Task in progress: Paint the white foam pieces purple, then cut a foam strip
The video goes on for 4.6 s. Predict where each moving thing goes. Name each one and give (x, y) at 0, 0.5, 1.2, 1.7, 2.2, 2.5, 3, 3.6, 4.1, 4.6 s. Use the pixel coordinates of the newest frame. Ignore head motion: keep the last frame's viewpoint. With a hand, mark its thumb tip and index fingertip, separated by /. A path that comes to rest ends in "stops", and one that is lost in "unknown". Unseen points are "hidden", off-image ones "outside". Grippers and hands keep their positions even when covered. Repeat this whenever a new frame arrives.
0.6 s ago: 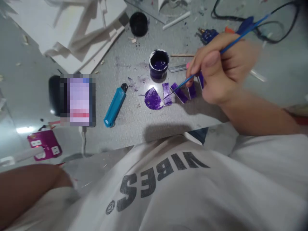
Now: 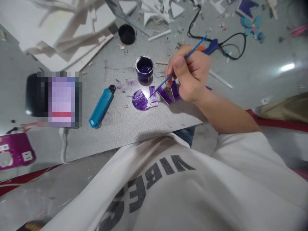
blue paintbrush: (179, 64) (182, 63) (176, 71) (171, 60) (175, 73) (168, 84) (169, 84) (167, 83) (169, 82) (167, 80)
right hand: (175, 61)/(166, 77) (176, 61)/(167, 77) (169, 71)/(164, 81) (163, 57)/(160, 67) (167, 71)/(165, 83) (157, 89)/(159, 94) (158, 89)/(159, 93) (158, 87)/(158, 92) (159, 86)/(158, 92) (157, 83)/(159, 89)

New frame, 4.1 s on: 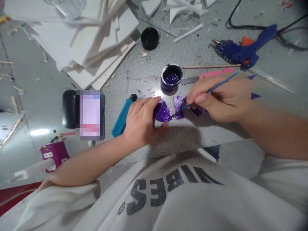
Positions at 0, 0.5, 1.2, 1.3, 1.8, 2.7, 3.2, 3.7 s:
blue paintbrush: (205, 94) (202, 93) (201, 91) (205, 89) (205, 86) (205, 90) (205, 87) (211, 83)
right hand: (189, 100)/(187, 105) (189, 98)/(188, 102) (191, 92)/(187, 100) (191, 91)/(188, 100) (189, 87)/(189, 97) (190, 92)/(191, 102) (189, 89)/(189, 99) (192, 86)/(191, 96)

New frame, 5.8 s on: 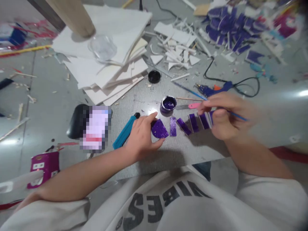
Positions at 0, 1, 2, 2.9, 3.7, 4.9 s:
blue paintbrush: (212, 102) hidden (168, 83) (172, 82) stops
row of purple-painted foam pieces: (193, 123) (193, 123) (193, 123) (192, 121) (197, 120) (242, 29)
left hand: (160, 135)/(157, 113) (162, 136)/(161, 116) (161, 136)/(160, 116) (161, 138)/(159, 116) (162, 134)/(166, 112) (225, 24)/outside

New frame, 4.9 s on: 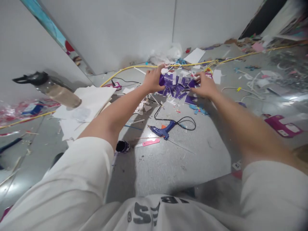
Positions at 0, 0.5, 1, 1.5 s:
row of purple-painted foam pieces: (177, 87) (177, 88) (176, 88) (171, 90)
left hand: (164, 87)/(164, 67) (160, 96)/(163, 78) (159, 94)/(164, 75) (144, 82)/(141, 68)
right hand: (190, 89)/(194, 76) (191, 97)/(191, 86) unknown

